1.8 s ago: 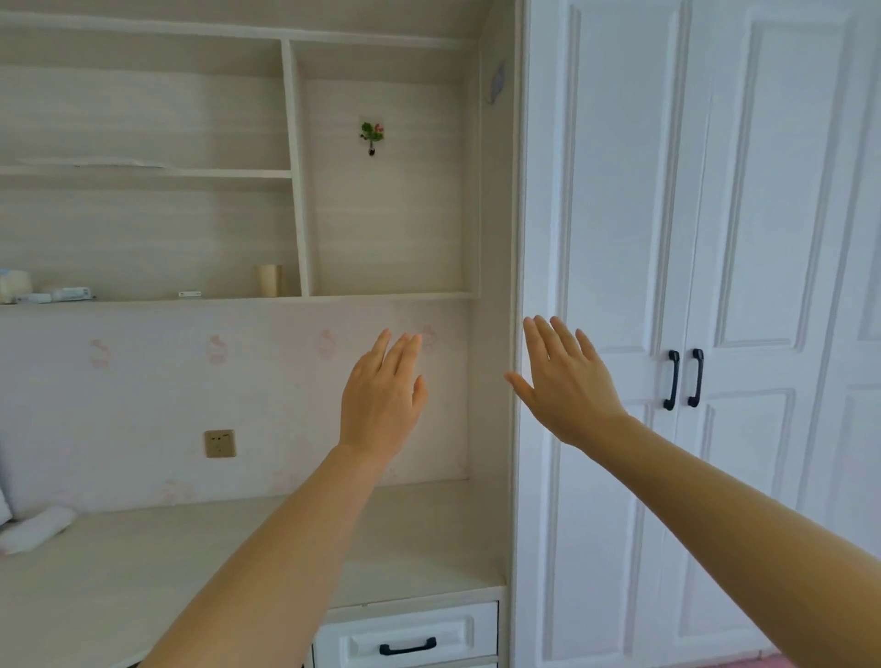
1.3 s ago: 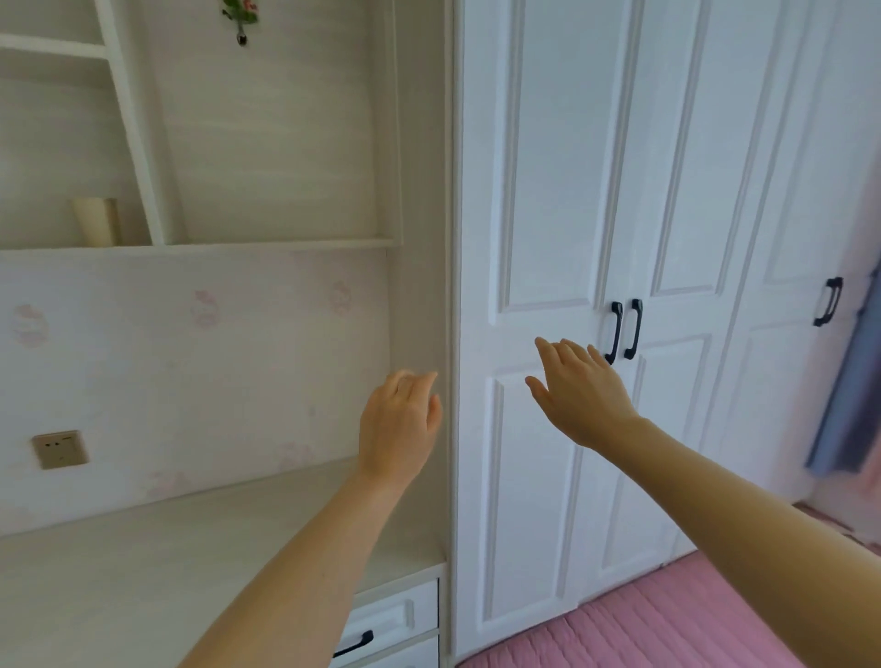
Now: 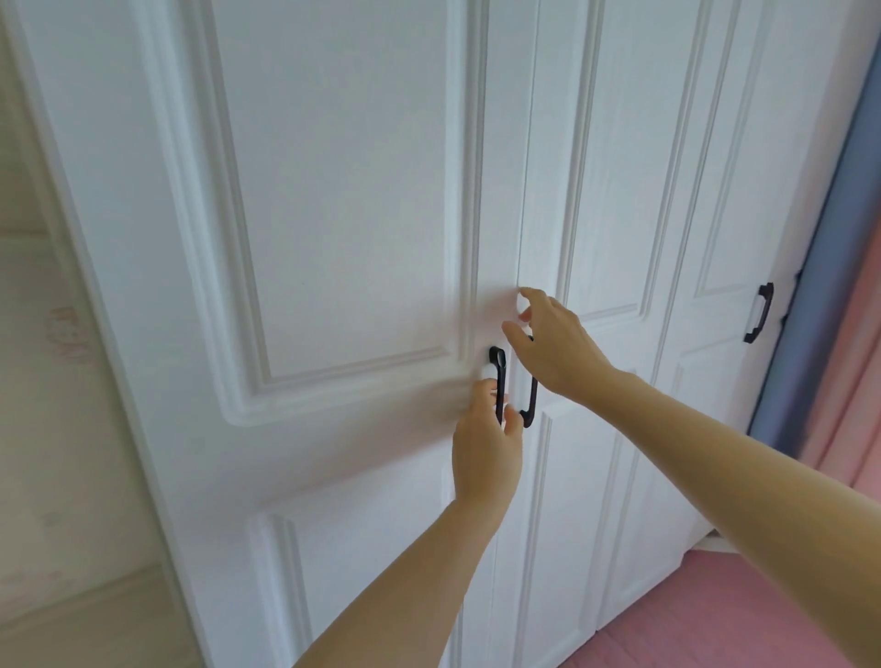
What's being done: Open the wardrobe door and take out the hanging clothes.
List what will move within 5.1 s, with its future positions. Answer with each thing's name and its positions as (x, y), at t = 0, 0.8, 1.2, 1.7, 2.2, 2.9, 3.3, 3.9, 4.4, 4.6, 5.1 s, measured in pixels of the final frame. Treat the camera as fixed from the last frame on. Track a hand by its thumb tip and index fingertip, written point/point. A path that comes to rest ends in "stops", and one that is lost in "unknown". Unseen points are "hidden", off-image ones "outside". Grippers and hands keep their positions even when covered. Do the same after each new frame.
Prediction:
white wardrobe door with black handle: (324, 344) (358, 377) (359, 451) hidden hidden hidden hidden outside stops
left hand: (507, 403)/(503, 389) (545, 451)/(546, 440) (591, 576)/(600, 571) outside unknown
right hand: (509, 319)/(521, 288) (559, 314)/(560, 315) (641, 383)/(648, 384) unknown

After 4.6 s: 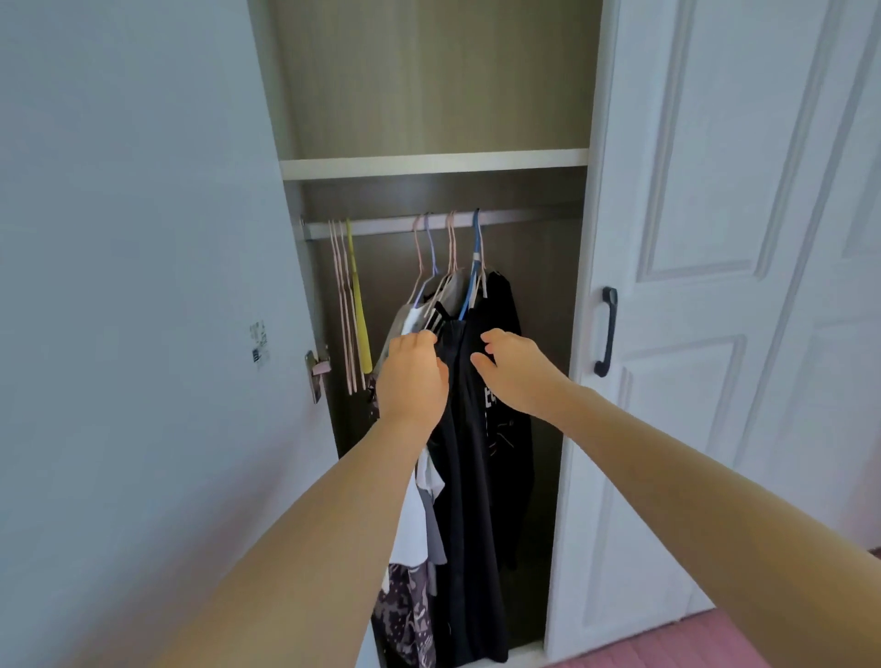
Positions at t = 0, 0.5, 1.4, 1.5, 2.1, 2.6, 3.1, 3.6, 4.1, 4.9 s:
camouflage jacket on pink hanger: (403, 599) (403, 599) (444, 457) (452, 461) (441, 447) (438, 467) (465, 561) outside outside hidden
white shirt on blue hanger: (410, 516) (410, 516) (485, 458) (492, 463) (498, 444) (502, 457) (533, 524) outside outside hidden
left hand: (431, 355)/(433, 338) (394, 344)/(393, 333) (440, 330)/(432, 323) (441, 326)/(430, 322) (421, 305)/(420, 296) (429, 310)/(430, 301) (438, 355)/(439, 362) (502, 529)/(512, 553) outside unknown
right hand: (477, 355)/(485, 344) (408, 319)/(414, 309) (463, 328)/(472, 309) (464, 325)/(472, 309) (467, 295)/(463, 297) (472, 307)/(468, 296) (495, 355)/(488, 351) (603, 543)/(572, 522) outside unknown

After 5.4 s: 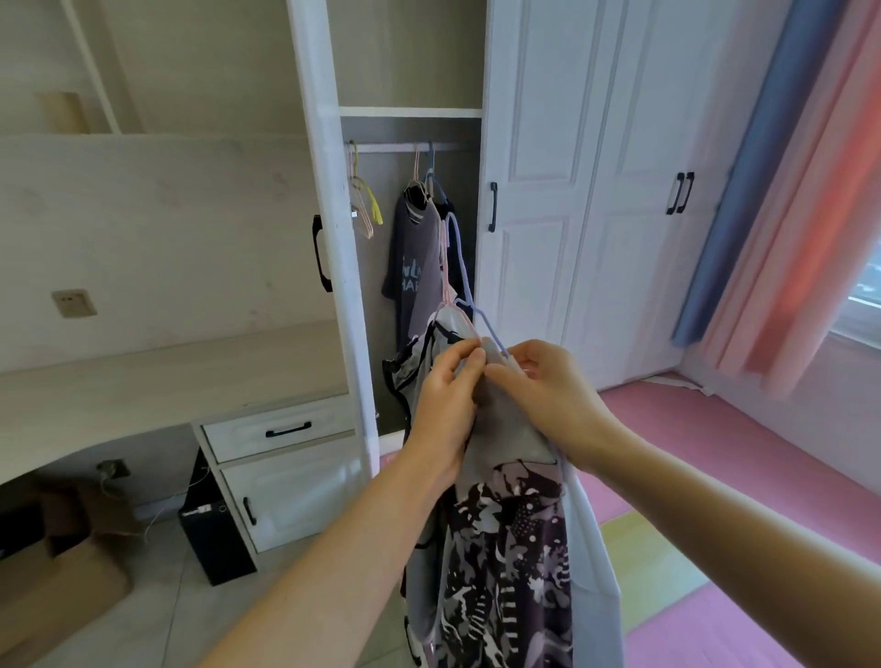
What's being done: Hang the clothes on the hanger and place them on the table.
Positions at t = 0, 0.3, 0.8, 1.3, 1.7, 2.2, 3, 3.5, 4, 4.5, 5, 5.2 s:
camouflage jacket on pink hanger: (496, 530) (528, 586) (438, 650) outside outside outside outside outside outside outside outside outside
white shirt on blue hanger: (589, 551) (643, 603) (590, 606) (410, 590) (238, 606) (51, 643) (6, 448) outside outside outside outside outside
left hand: (479, 352)/(490, 340) (449, 369)/(470, 371) (312, 410)/(323, 408) (40, 511)/(63, 489) outside outside outside outside outside outside outside outside
right hand: (485, 359)/(489, 362) (513, 424)/(500, 427) (423, 489)/(408, 482) (162, 513)/(169, 543) outside outside outside outside outside outside outside outside

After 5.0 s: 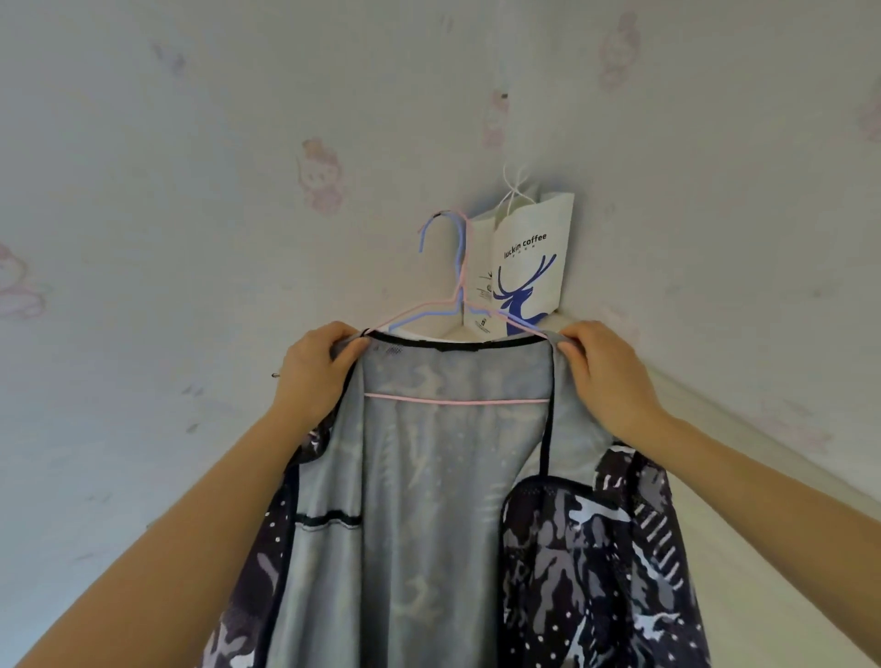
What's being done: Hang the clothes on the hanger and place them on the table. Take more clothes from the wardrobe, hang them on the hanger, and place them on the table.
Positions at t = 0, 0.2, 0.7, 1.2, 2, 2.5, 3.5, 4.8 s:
camouflage jacket on pink hanger: (447, 516) (452, 503) (465, 492) (464, 491) (456, 518) (450, 574) (450, 574) hidden
white shirt on blue hanger: (434, 335) (420, 351) hidden hidden (631, 480) (631, 480) (631, 480) hidden
left hand: (360, 337)/(360, 347) (387, 348)/(381, 352) (412, 362)/(408, 364) (413, 366)/(409, 368) (414, 404)/(410, 381) (427, 528)/(437, 500) outside unknown
right hand: (564, 337)/(559, 342) (547, 352)/(547, 358) (537, 366)/(540, 372) (527, 367)/(530, 372) (518, 401)/(528, 389) (515, 546)/(529, 506) outside unknown

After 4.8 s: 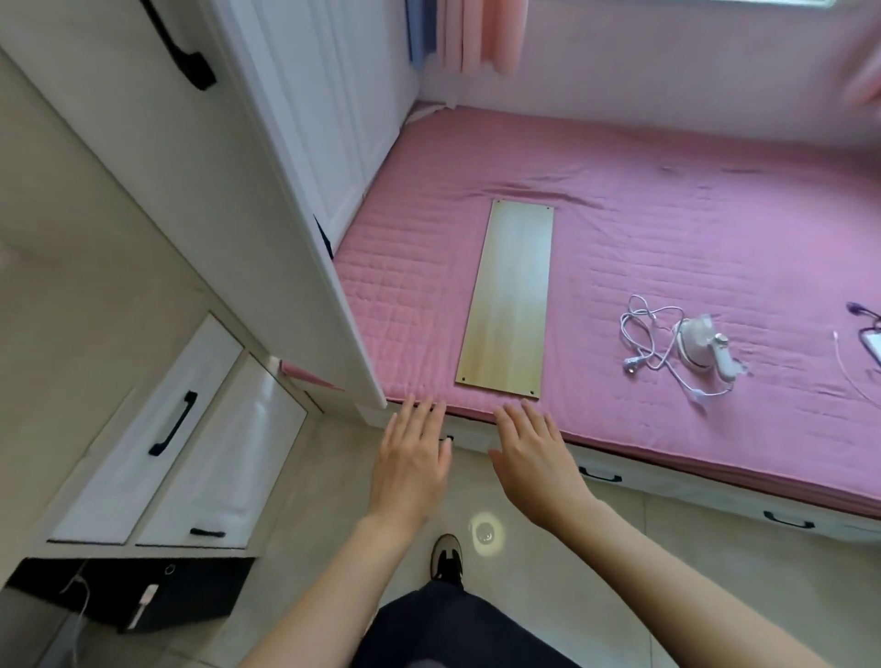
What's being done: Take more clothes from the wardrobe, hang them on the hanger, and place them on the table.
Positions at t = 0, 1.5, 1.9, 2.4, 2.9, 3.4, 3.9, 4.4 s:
purple lettered sweatshirt on pink hanger: hidden (182, 16) (182, 16) (182, 16) (158, 2) (144, 9) outside outside
light gray shirt with black stripes on pink hanger: hidden (192, 38) (192, 38) (192, 38) (180, 30) (155, 25) outside (228, 23)
left hand: (445, 436)/(437, 397) (272, 76)/(247, 65) outside outside outside outside outside outside
right hand: (497, 467)/(505, 424) (366, 95)/(353, 72) outside outside outside outside outside outside

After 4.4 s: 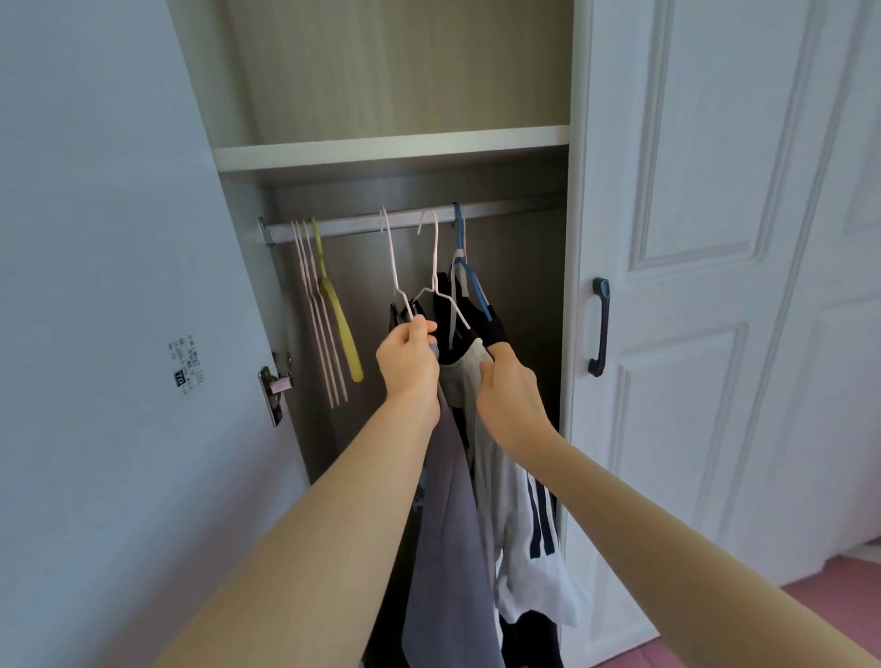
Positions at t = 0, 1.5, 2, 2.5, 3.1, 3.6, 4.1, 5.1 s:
left hand: (416, 321)/(435, 325) outside unknown

